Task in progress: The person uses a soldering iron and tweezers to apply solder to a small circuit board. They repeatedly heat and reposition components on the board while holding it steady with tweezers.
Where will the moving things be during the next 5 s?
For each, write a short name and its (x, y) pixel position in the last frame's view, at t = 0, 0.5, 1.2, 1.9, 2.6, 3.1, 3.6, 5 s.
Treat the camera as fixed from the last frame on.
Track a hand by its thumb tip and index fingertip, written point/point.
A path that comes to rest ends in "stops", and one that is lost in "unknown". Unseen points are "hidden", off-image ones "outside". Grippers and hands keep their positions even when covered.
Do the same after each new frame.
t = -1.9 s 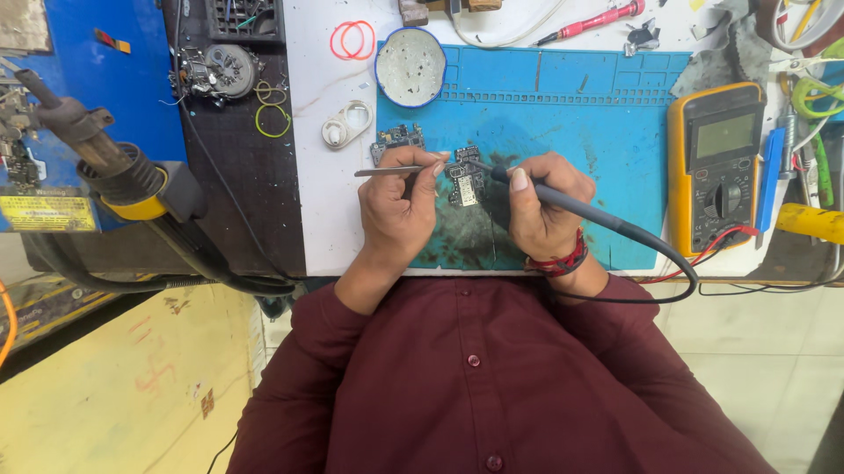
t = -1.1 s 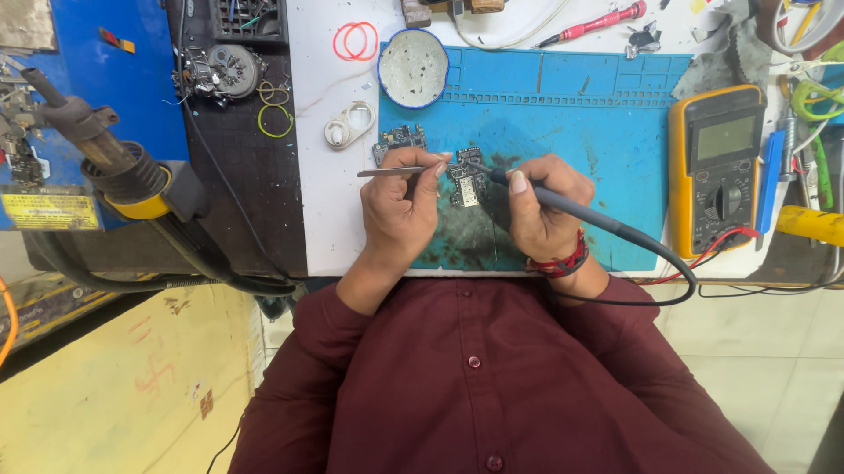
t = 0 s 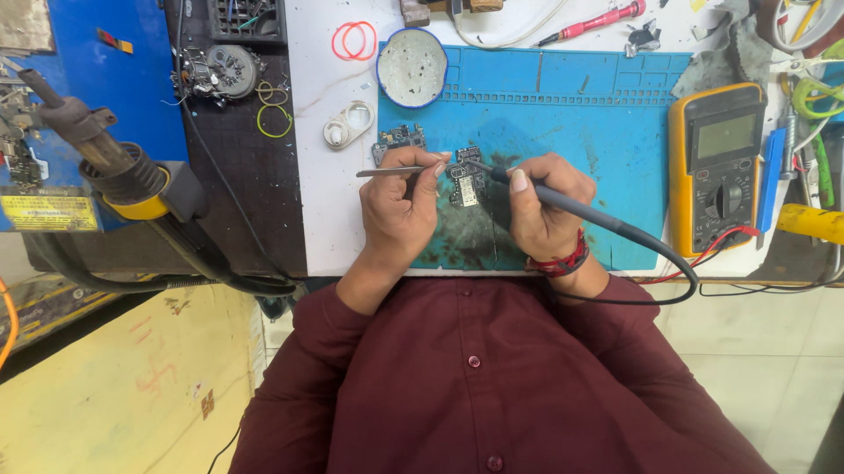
right hand: (518, 171)/(518, 178) (517, 171)/(518, 178) (521, 170)/(518, 177) (518, 169)/(518, 176) (517, 170)/(518, 175) (516, 170)/(515, 176) (515, 171)/(514, 176) (521, 162)/(519, 153)

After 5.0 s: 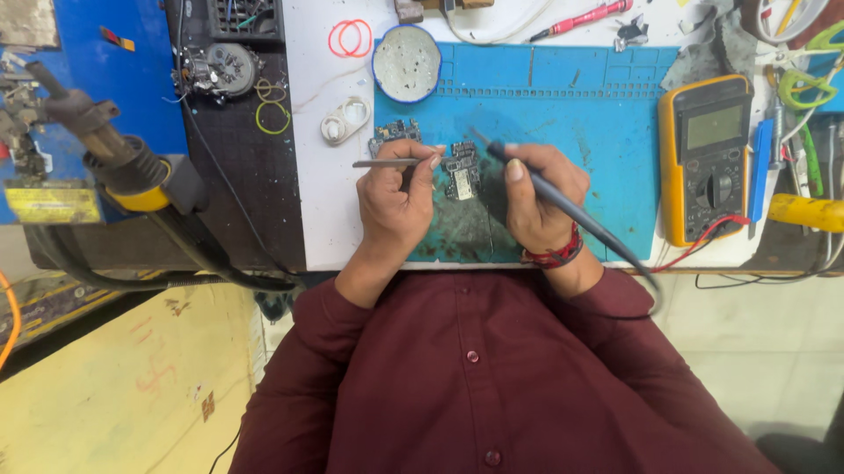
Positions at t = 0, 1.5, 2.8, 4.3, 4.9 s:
grey soldering iron: (546, 188) (541, 151) (543, 218) stops
metal tweezers: (396, 162) (371, 213) (400, 186) stops
left hand: (434, 155)/(426, 153) (400, 199)/(391, 179) (435, 175)/(435, 167) stops
right hand: (515, 160)/(513, 152) (520, 158)/(535, 119) (501, 193)/(510, 189) stops

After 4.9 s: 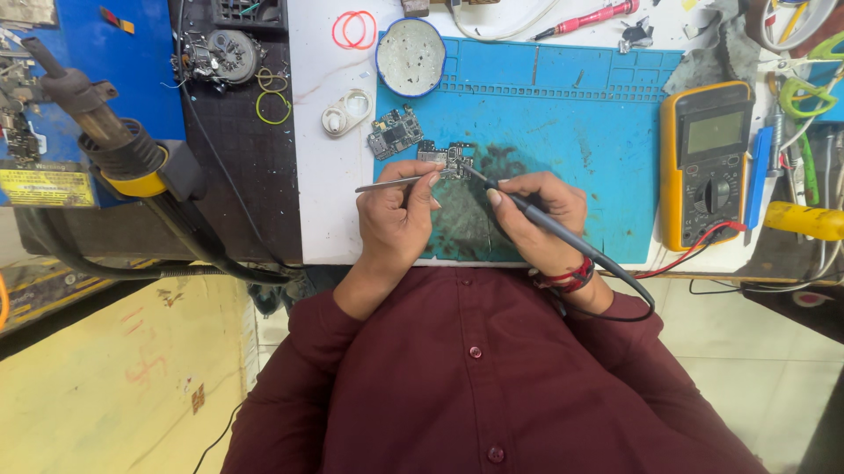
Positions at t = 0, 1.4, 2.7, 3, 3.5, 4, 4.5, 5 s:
grey soldering iron: (538, 217) (536, 220) (516, 196) (517, 182) (518, 186) (531, 208) stops
metal tweezers: (398, 182) (396, 177) (380, 153) (364, 150) (362, 188) (385, 165) (390, 170) (390, 171)
left hand: (435, 175)/(433, 167) (430, 169)/(428, 163) (415, 150)/(413, 142) (402, 143)/(400, 133) (396, 180)/(391, 165) (425, 159)/(423, 153) (430, 161)/(426, 157) (430, 163)/(426, 159)
right hand: (496, 193)/(505, 188) (493, 194)/(501, 190) (478, 173)/(485, 169) (477, 154)/(484, 154) (478, 157)/(485, 152) (493, 180)/(500, 180) stops

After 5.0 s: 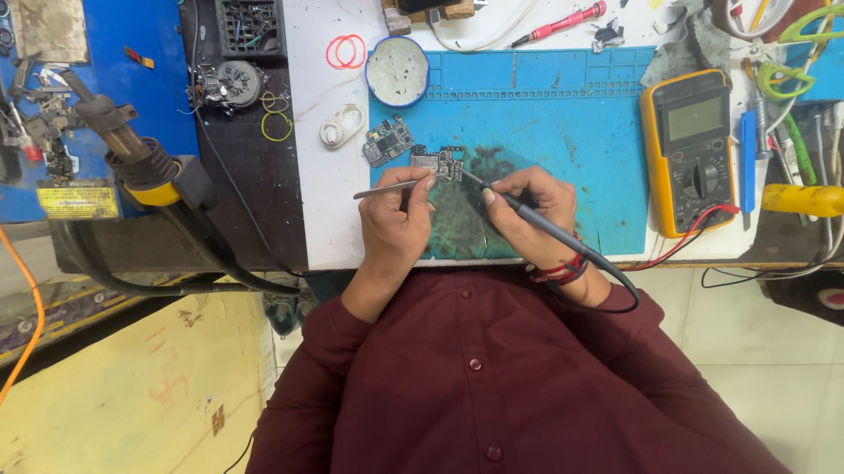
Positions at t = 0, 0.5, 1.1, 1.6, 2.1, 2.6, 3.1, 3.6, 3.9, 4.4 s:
grey soldering iron: (530, 216) (531, 216) (528, 207) (522, 204) (524, 198) (524, 200) (527, 215) (529, 219) stops
metal tweezers: (393, 188) (396, 187) (397, 180) (391, 177) (416, 132) outside (378, 190) (386, 188) (388, 191) (392, 192)
left hand: (430, 178)/(426, 174) (431, 178)/(427, 174) (432, 172)/(428, 169) (428, 170)/(425, 165) outside (493, 107)/outside (417, 184)/(415, 177) (423, 182)/(421, 178) stops
right hand: (491, 192)/(499, 190) (491, 191)/(499, 188) (491, 185)/(500, 183) (487, 180)/(493, 181) (483, 174)/(492, 172) (484, 177)/(492, 174) (488, 193)/(496, 193) stops

